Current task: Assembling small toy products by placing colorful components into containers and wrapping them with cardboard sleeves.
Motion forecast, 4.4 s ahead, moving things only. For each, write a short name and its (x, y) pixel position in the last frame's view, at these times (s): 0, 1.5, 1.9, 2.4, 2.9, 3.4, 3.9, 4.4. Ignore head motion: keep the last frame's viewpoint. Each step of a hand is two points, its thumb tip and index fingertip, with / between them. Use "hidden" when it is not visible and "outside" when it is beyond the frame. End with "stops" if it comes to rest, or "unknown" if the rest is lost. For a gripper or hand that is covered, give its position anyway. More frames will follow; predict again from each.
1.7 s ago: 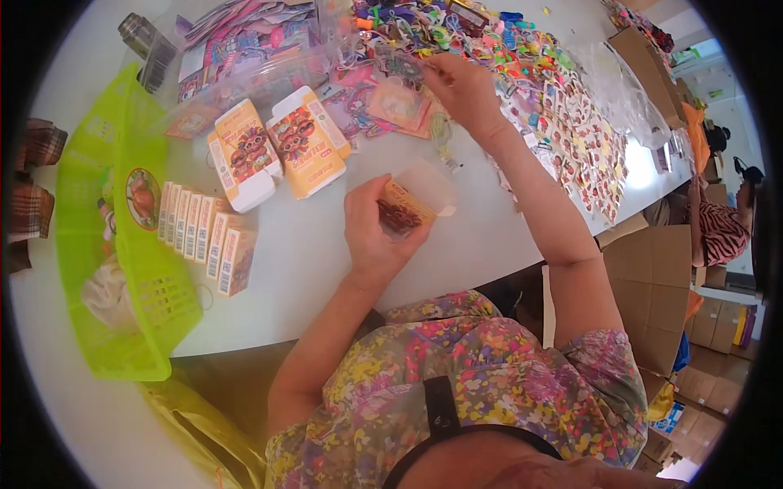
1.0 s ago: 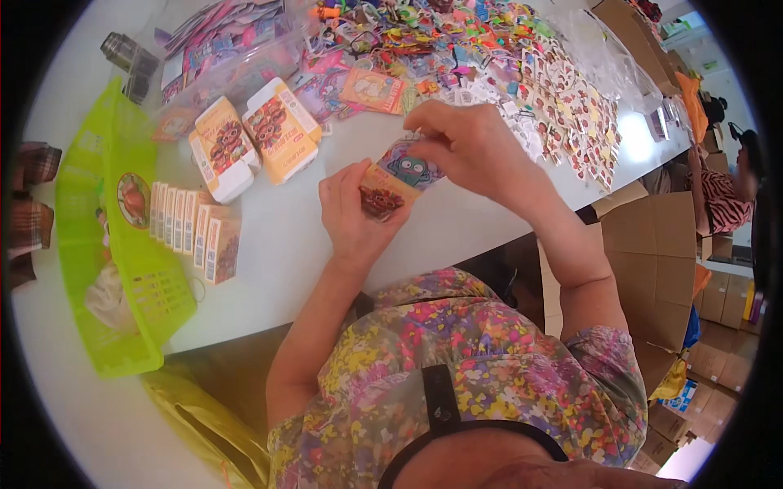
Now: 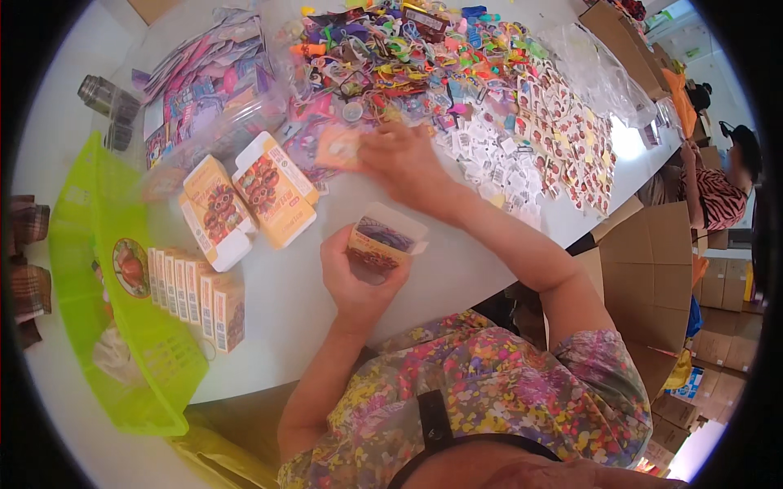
orange cartoon toy box: (380, 248) (384, 244) (381, 246) (376, 234) (415, 280) (420, 317) (417, 320) (324, 303)
purple cartoon packet: (384, 233) (387, 217) (383, 217) (377, 217) (411, 255) hidden hidden hidden
orange Hello Kitty packet: (341, 148) (393, 234) hidden hidden hidden hidden hidden hidden
left hand: (404, 259)/(358, 228) (404, 250)/(362, 224) (406, 250)/(358, 224) (407, 245)/(348, 222) (404, 294)/(376, 260) (405, 300)/(396, 290) (397, 297)/(391, 291) (334, 315)/(308, 304)
right hand: (377, 159)/(369, 150) (406, 237)/(391, 223) (410, 235)/(388, 227) (409, 234)/(410, 207) (438, 258)/(432, 234) (433, 282)/(426, 272) (431, 289)/(427, 283) (429, 291)/(411, 266)

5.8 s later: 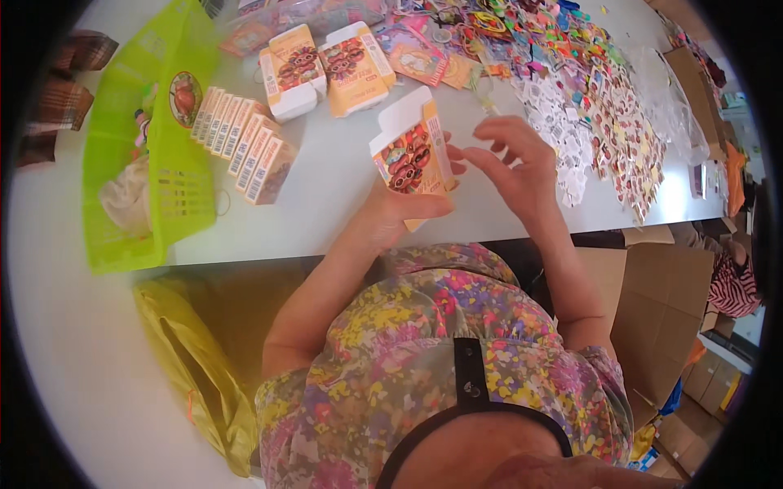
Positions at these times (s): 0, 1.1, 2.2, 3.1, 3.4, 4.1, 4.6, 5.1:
orange cartoon toy box: (412, 159) (450, 227) (445, 241) (410, 149) (397, 156) (443, 154) (461, 160) (454, 145)
small green loop trinket with tag: (486, 95) (486, 95) (486, 95) (492, 99) (486, 116) (585, 100) (495, 139) hidden
left hand: (444, 204)/(448, 140) (442, 216)/(437, 183) (425, 210)/(432, 205) (447, 171)/(406, 109) (439, 176)/(401, 117) (468, 173)/(456, 116) (470, 170)/(472, 120) (472, 155)/(451, 106)
right hand: (469, 151)/(472, 142) (475, 197)/(469, 179) (474, 216)/(465, 207) (501, 104)/(505, 98) (500, 118)/(503, 115) (581, 112)/(578, 120) (505, 146)/(501, 138) (500, 134)/(482, 103)

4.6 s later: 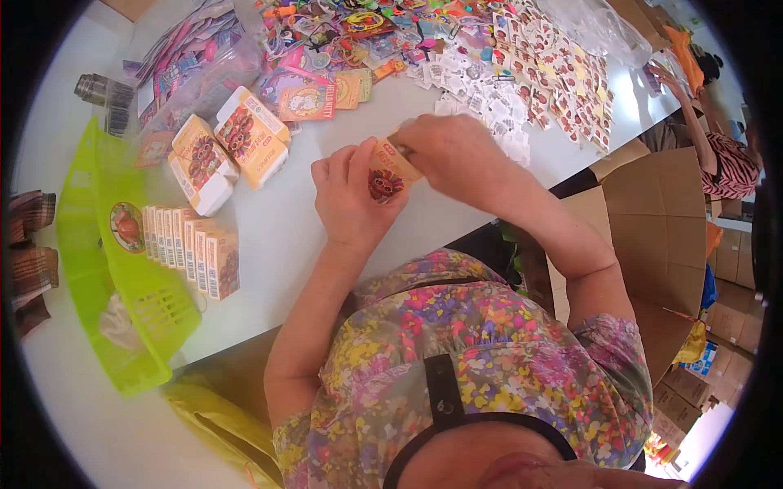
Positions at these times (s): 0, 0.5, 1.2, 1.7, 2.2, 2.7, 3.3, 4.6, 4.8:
orange cartoon toy box: (389, 174) (371, 161) (366, 157) (357, 154) (358, 162) (343, 169) (345, 169) (365, 155) (366, 157)
orange and pink Hello Kitty packet: (306, 100) (306, 100) (288, 98) (356, 114) (356, 138) (353, 148) (355, 147) (352, 133) (355, 135)
small yellow-backed sticker: hidden hidden hidden hidden hidden hidden (561, 55) (357, 117) (359, 121)
left hand: (396, 184)/(373, 139) (392, 169)/(347, 133) (391, 163)/(339, 132) (383, 156)/(327, 133) (387, 166)/(340, 139) (378, 173)/(323, 141) (380, 174)/(330, 143) (387, 157)/(337, 131) (392, 160)/(343, 136)
right hand: (417, 148)/(409, 142) (401, 144)/(365, 125) (336, 101)/(309, 96) (397, 92)/(391, 88) (385, 142)/(372, 138) (506, 55)/(507, 48) (567, 57)/(560, 57) (370, 128)/(360, 122) (377, 143)/(367, 139)

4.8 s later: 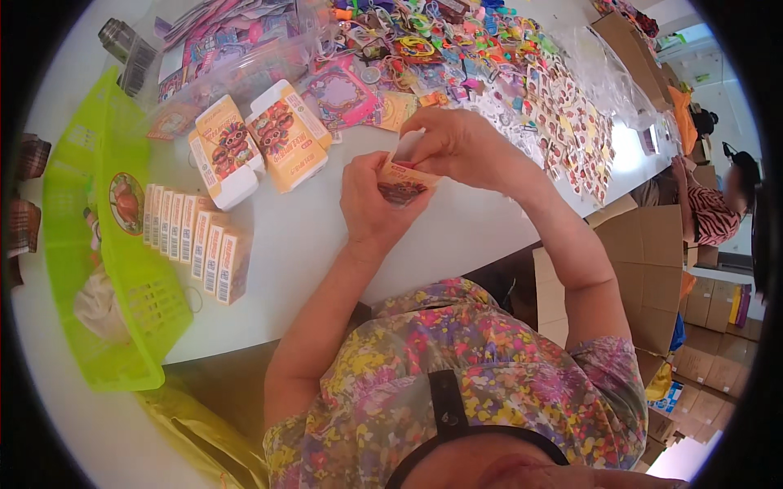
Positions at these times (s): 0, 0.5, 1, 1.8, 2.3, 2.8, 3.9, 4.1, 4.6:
orange cartoon toy box: (404, 182) (397, 185) (406, 186) (405, 186) (404, 177) (407, 186) (410, 183) (441, 202) (428, 270)
orange and pink Hello Kitty packet: (405, 161) (408, 168) (410, 174) (409, 173) (409, 161) (406, 177) (407, 165) (433, 177) (420, 247)
yellow plastic toy: (414, 46) (414, 46) (414, 49) (419, 60) (445, 77) (438, 190) hidden hidden hidden
left hand: (426, 190)/(388, 158) (424, 191)/(383, 161) (426, 194)/(382, 159) (425, 194)/(383, 159) (424, 189)/(383, 156) (421, 194)/(387, 162) (428, 187)/(390, 156) (438, 218)/(421, 182) (421, 281)/(387, 229)
right hand: (422, 172)/(413, 166) (418, 174)/(402, 165) (426, 57)/(421, 49) (438, 55)/(441, 50) (456, 80)/(453, 70) (463, 189)/(459, 170) (436, 161)/(433, 145) (446, 164)/(446, 164) (430, 234)/(428, 219)

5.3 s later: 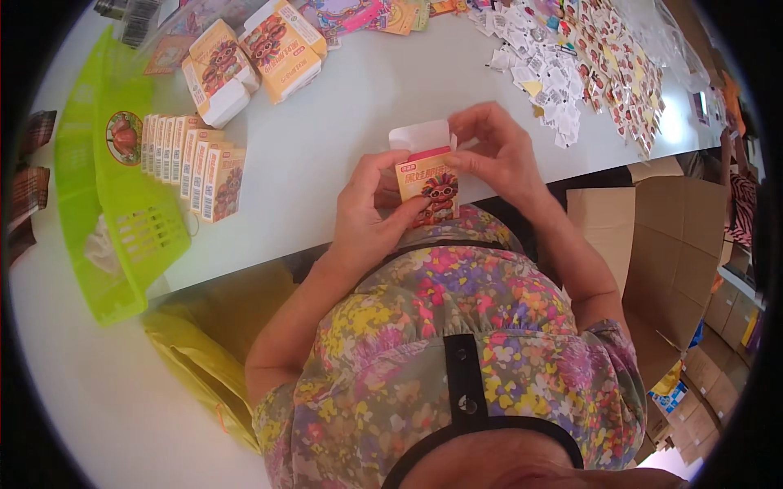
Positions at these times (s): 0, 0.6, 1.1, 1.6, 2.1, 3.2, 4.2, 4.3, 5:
orange cartoon toy box: (428, 189) (427, 194) (422, 194) (400, 191) (210, 171) (239, 180) stops
orange cartoon toy box: (283, 49) (283, 49) (283, 49) (283, 49) (283, 49) (296, 32) (408, 153) (410, 157) (428, 193)
left hand: (424, 199)/(406, 158) (399, 167)/(393, 155) (396, 174)/(393, 163) (393, 194)/(384, 171) (244, 176)/(231, 152) (289, 180)/(272, 167) (413, 150)/(403, 120) (406, 152)/(398, 124) (414, 182)/(402, 145)
right hand: (450, 157)/(446, 125) (443, 149)/(439, 143) (440, 157)/(441, 155) (420, 171)/(409, 153) (283, 111)/(277, 92) (319, 23)/(336, 16) (413, 133)/(412, 126) (420, 123)/(420, 126) (443, 153)/(435, 129)

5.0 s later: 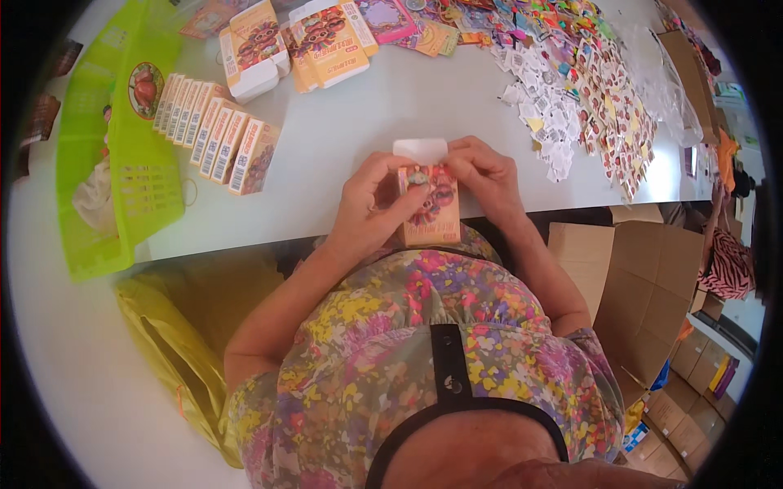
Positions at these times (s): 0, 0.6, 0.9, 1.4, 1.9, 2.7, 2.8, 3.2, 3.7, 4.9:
orange cartoon toy box: (429, 203) (434, 211) (435, 210) (446, 213) (443, 216) (405, 109) (406, 110) (429, 118) stops
small white sachet: hidden hidden hidden hidden hidden hidden (518, 56) (543, 60) (551, 62) hidden
left hand: (419, 191)/(414, 155) (418, 169)/(413, 158) (411, 176)/(411, 175) (420, 192)/(424, 180) (425, 209)/(427, 187) (436, 144)/(394, 69) (432, 140)/(393, 68) (441, 144)/(414, 79) (446, 142)/(419, 84) (443, 135)/(408, 83)
right hand: (449, 170)/(446, 147) (449, 174)/(447, 170) (452, 182)/(453, 181) (457, 200)/(454, 187) (456, 208)/(452, 189) (507, 66)/(516, 58) (510, 69)/(516, 64) (550, 61)/(542, 67) (554, 68)/(549, 70) (437, 50)/(435, 31)

